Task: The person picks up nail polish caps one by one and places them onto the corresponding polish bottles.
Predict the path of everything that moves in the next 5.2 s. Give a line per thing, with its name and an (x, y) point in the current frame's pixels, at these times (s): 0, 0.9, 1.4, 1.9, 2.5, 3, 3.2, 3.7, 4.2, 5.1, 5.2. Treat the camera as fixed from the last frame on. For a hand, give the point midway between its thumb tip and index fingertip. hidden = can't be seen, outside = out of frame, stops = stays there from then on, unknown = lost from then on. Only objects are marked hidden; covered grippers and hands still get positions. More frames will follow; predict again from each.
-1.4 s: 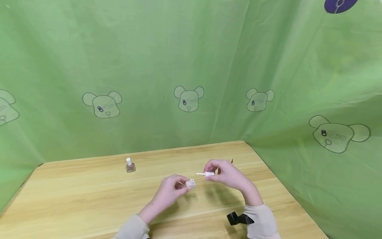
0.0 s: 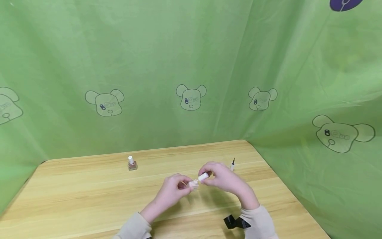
clear nail polish bottle: (193, 185) (193, 185) (191, 180) (189, 179) (189, 178) (187, 175) (188, 176) stops
white cap with pale brush: (204, 177) (199, 179) (194, 173) (192, 172) (192, 169) (189, 166) (190, 166) (192, 167) stops
left hand: (202, 185) (203, 185) (199, 180) (198, 178) (197, 176) (196, 173) (197, 173) stops
right hand: (210, 179) (206, 182) (204, 170) (200, 170) (200, 169) (197, 162) (198, 163) (200, 165) (199, 160) (200, 165) (201, 166)

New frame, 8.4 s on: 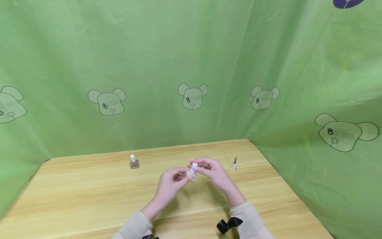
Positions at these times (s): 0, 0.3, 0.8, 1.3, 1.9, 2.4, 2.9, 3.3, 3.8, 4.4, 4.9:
clear nail polish bottle: (192, 176) (192, 176) (192, 176) (192, 174) (191, 175) (191, 175) (190, 175) (189, 173) (189, 173) (189, 173) (180, 164)
white cap with pale brush: (194, 167) (195, 167) (195, 167) (193, 166) (193, 166) (193, 166) (193, 166) (192, 164) (192, 164) (191, 165) (180, 156)
left hand: (199, 174) (200, 174) (200, 175) (200, 173) (200, 173) (199, 173) (199, 174) (198, 172) (199, 172) (198, 171) (187, 162)
right hand: (201, 164) (203, 166) (203, 166) (201, 162) (202, 163) (201, 164) (201, 165) (200, 162) (200, 162) (200, 162) (211, 154)

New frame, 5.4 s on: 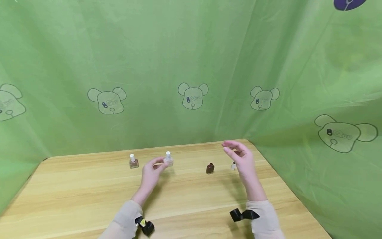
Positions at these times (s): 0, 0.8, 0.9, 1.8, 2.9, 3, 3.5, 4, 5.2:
left hand: (176, 159) (174, 160) (175, 160) (177, 158) (175, 157) (175, 157) (180, 159) (193, 156) (219, 167)
right hand: (234, 145) (252, 145) (253, 146) (246, 159) (242, 164) stops

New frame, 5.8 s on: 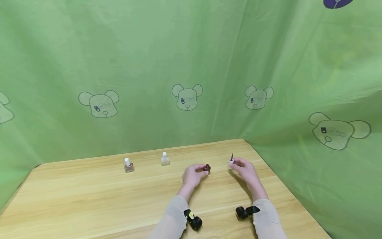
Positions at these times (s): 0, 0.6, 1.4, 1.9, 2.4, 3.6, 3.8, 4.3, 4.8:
dark red nail polish bottle: (207, 170) (203, 169) (199, 163) (199, 162) (199, 164) (202, 168) (204, 169) (205, 169) (207, 172)
white cap with dark brush: (231, 163) (229, 161) (223, 159) (223, 160) (222, 160) (220, 163) (219, 164) (216, 165) (216, 168)
left hand: (216, 168) (212, 167) (209, 163) (210, 161) (210, 164) (214, 168) (215, 169) (218, 170) (220, 172)
right hand: (239, 161) (237, 158) (230, 157) (228, 158) (227, 160) (225, 164) (225, 165) (222, 166) (222, 169)

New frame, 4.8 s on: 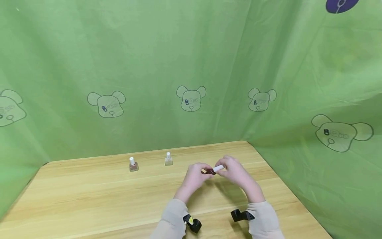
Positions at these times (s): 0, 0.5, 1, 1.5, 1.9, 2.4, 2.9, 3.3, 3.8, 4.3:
white cap with dark brush: (218, 168) (213, 161) (212, 161) (213, 161) stops
right hand: (225, 169) (224, 157) (221, 157) (222, 157) (223, 157) (221, 153) (221, 155) (222, 156) (222, 156) (221, 152)

